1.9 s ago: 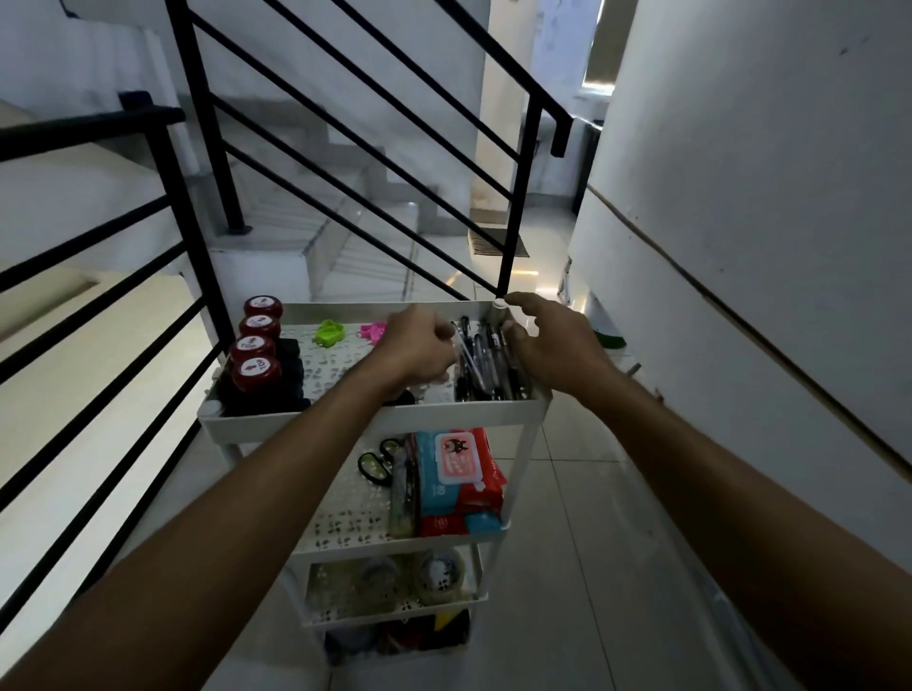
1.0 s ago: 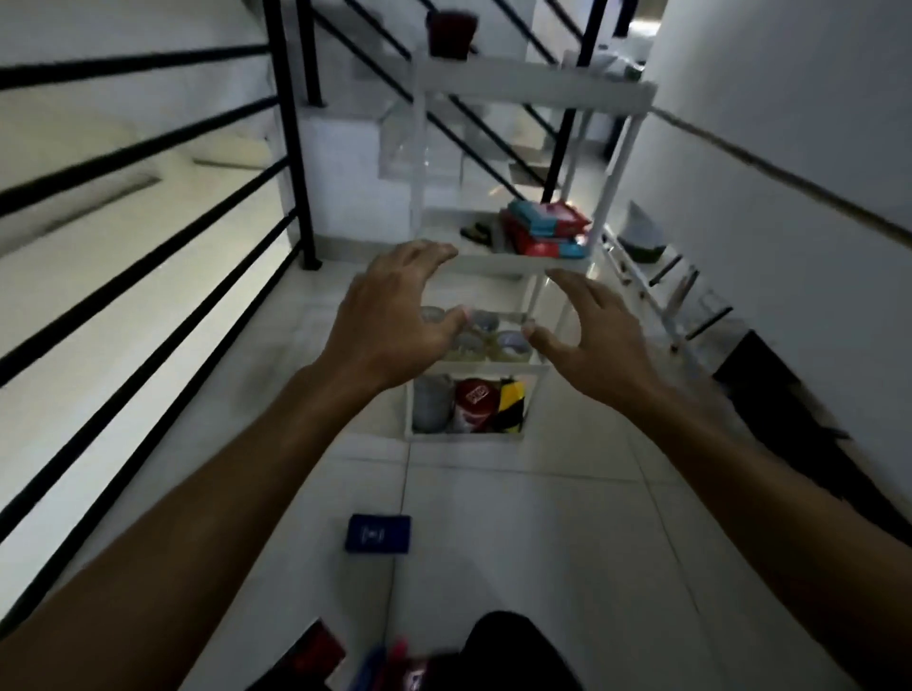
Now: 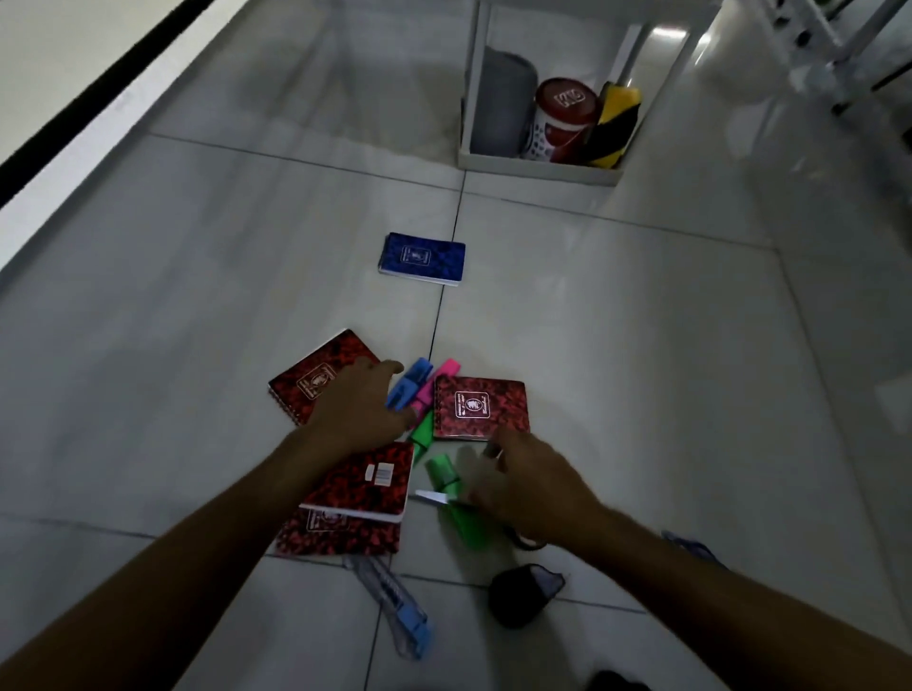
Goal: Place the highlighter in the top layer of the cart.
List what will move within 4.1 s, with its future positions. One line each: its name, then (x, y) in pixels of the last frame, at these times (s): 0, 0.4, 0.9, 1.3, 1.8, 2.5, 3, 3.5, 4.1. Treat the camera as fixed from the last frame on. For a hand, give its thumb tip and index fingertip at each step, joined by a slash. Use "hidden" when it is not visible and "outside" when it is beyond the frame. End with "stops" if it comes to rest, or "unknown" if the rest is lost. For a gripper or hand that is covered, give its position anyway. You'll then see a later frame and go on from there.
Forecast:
blue highlighter: (409, 383) (415, 377) (406, 377) (395, 351) (450, 257) outside hidden hidden outside
pink highlighter: (435, 385) (435, 381) (419, 387) (416, 361) (464, 272) outside hidden hidden outside
green highlighter: (455, 499) (443, 466) (447, 484) (498, 402) (575, 274) outside hidden hidden hidden
left hand: (419, 409)/(397, 360) (428, 406)/(407, 364) (410, 414)/(401, 385) (405, 388)/(393, 357) (483, 287)/(450, 271) outside unknown
right hand: (467, 484)/(486, 451) (429, 458)/(439, 419) (429, 472)/(438, 437) (479, 358)/(488, 363) (539, 281)/(563, 296) outside unknown

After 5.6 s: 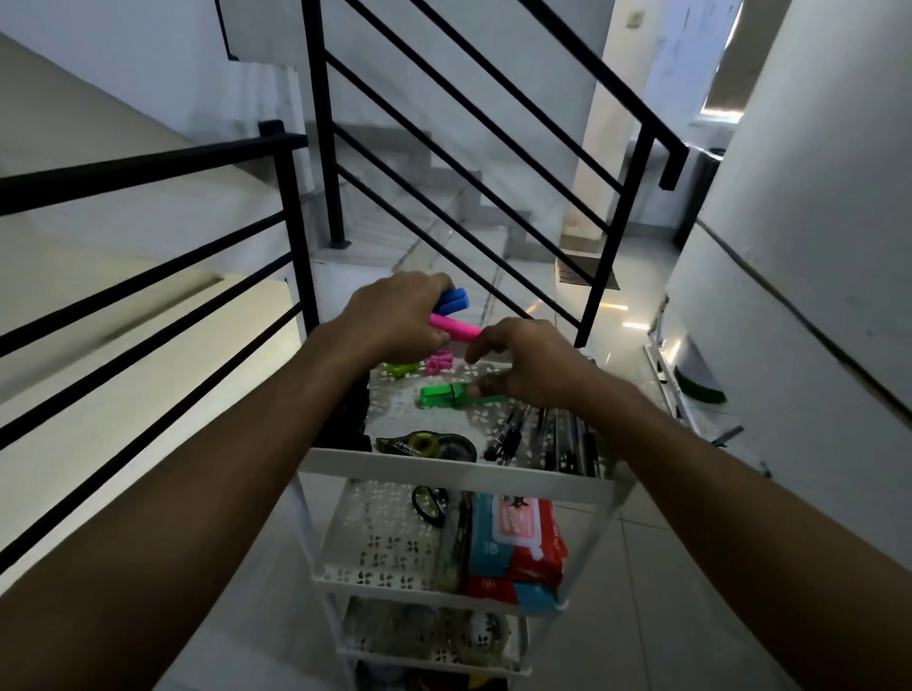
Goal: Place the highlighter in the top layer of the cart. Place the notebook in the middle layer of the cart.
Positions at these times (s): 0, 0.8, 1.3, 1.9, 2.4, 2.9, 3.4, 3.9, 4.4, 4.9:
blue highlighter: (449, 301) (494, 373) (477, 368) (468, 377) stops
pink highlighter: (453, 328) (481, 386) (479, 381) (467, 381) stops
left hand: (445, 332)/(449, 294) (492, 402)/(494, 370) (468, 389)/(470, 353) (465, 398)/(466, 311) outside/(206, 690) outside outside outside outside outside
right hand: (469, 394)/(467, 357) (498, 394)/(507, 318) (505, 390)/(512, 322) (486, 415)/(507, 330) outside/(493, 602) outside outside outside outside outside

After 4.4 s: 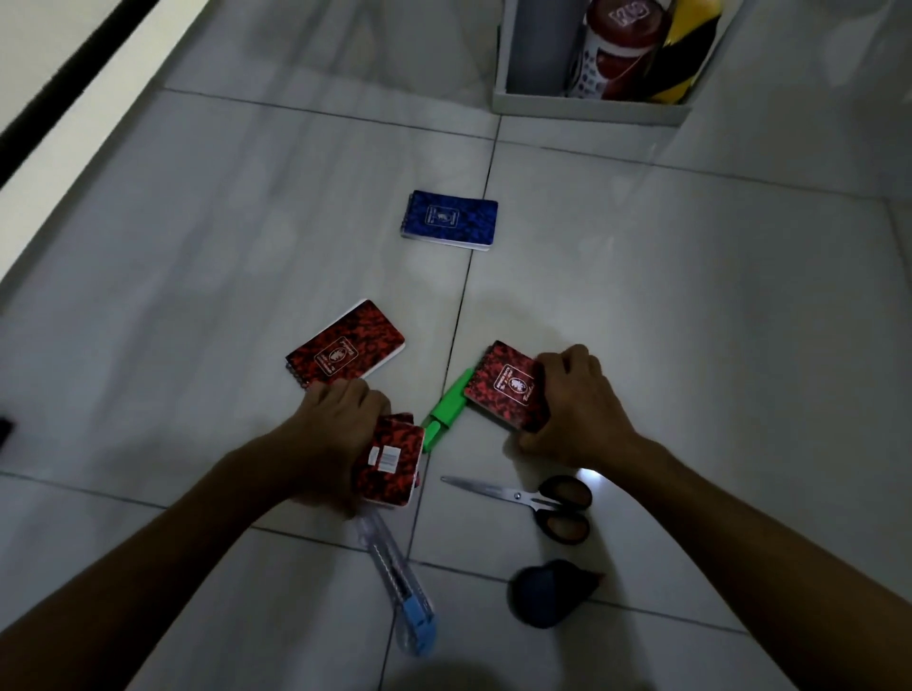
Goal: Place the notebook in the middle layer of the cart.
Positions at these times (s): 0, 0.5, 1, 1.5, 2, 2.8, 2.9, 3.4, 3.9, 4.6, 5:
stack of red notebooks: (379, 459) (411, 366) (429, 294) outside hidden outside outside hidden hidden hidden hidden
red patterned notebook: (509, 385) (552, 327) (589, 267) outside hidden hidden hidden hidden outside outside outside
left hand: (367, 513)/(389, 411) (426, 431)/(407, 322) (455, 347)/(411, 258) outside unknown
right hand: (512, 443)/(537, 363) (532, 386)/(570, 317) (564, 322)/(604, 260) outside unknown

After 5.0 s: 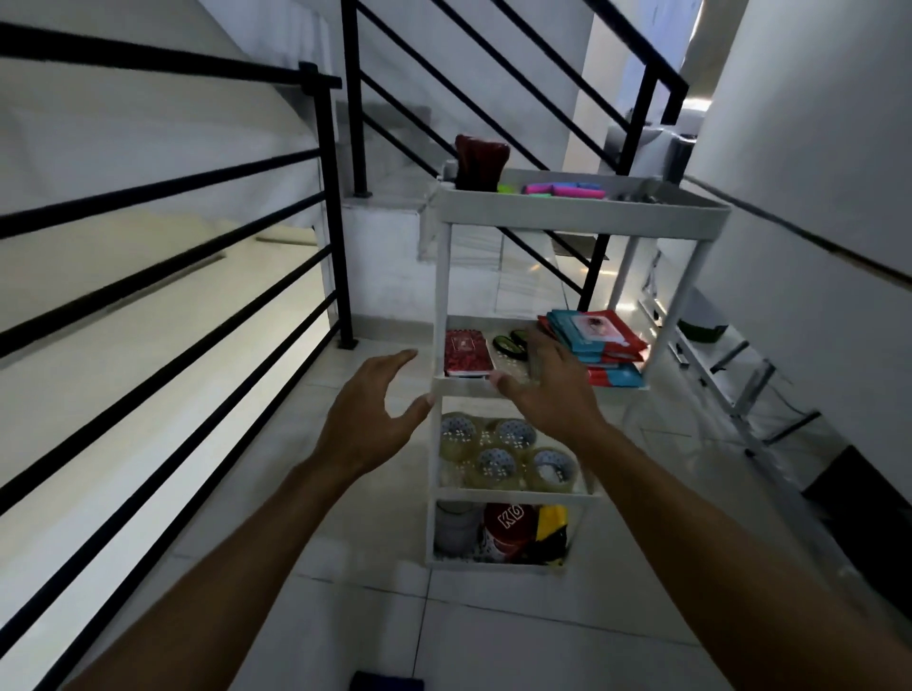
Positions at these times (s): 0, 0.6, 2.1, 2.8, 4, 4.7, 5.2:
red patterned notebook: outside outside outside (354, 621) (390, 384) (484, 393) (478, 330)
blue notebook: (388, 682) (388, 682) outside (498, 559) (463, 342) stops
left hand: (432, 397)/(411, 349) (304, 665)/(295, 588) outside (398, 645)/(334, 549) (428, 383)/(374, 344) (464, 371)/(429, 349) (445, 330)/(439, 299)
right hand: (493, 370)/(531, 329) (478, 616)/(508, 532) outside (472, 628)/(516, 582) (465, 345)/(479, 339) (507, 397)/(507, 378) (497, 325)/(503, 321)

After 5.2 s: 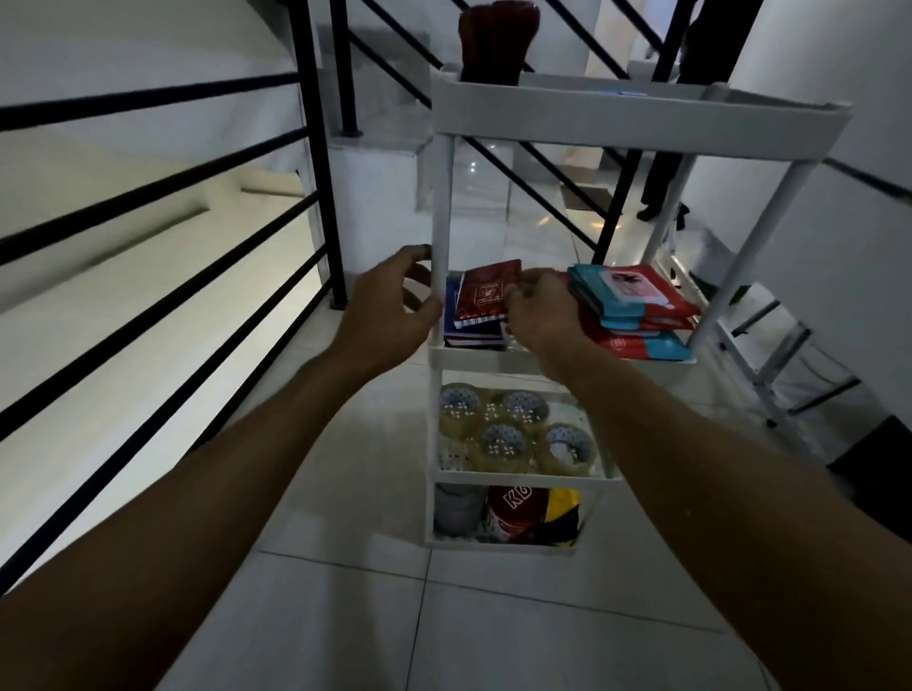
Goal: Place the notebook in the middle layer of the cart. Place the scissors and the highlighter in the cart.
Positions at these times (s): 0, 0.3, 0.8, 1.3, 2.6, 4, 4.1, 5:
green highlighter: outside outside outside outside outside (455, 515) (467, 447) (494, 289)
red patterned notebook: (487, 292) (467, 306) stops
scissors with dark red handles: hidden hidden hidden hidden outside (638, 478) (634, 433) (533, 334)
left hand: (446, 292)/(439, 252) (446, 291)/(437, 249) (410, 405)/(374, 335) outside/(301, 625) outside (443, 542)/(444, 466) (460, 477)/(457, 408) (508, 309)/(489, 277)
right hand: (511, 286)/(519, 281) (463, 312)/(478, 312) (491, 394)/(539, 322) (563, 690)/(605, 568) outside (632, 512)/(661, 506) (616, 444)/(641, 465) (528, 329)/(546, 226)

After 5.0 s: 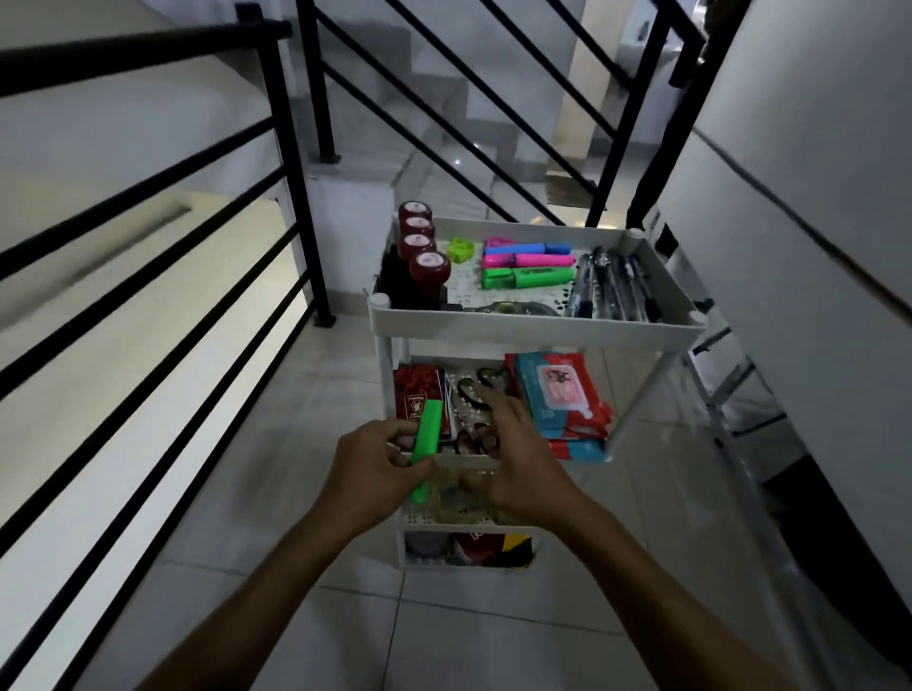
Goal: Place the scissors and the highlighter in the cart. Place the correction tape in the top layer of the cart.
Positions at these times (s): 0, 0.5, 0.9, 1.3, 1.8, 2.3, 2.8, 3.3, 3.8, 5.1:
green highlighter: (425, 447) (453, 393) (521, 271) (510, 288) (528, 303) stops
blue and clear utility knife: outside outside outside outside outside outside outside outside outside (477, 474)
dark correction tape: outside outside outside outside outside outside outside outside outside (556, 520)
left hand: (437, 460)/(425, 426) (455, 416)/(467, 356) (415, 278)/(379, 239) (402, 300)/(383, 252) (399, 424)/(358, 345) outside outside outside outside (484, 478)/(458, 488)
right hand: (452, 476)/(472, 382) (485, 400)/(472, 363) (538, 270)/(544, 244) (533, 292)/(540, 265) (564, 356)/(590, 303) outside outside outside outside (537, 525)/(550, 466)

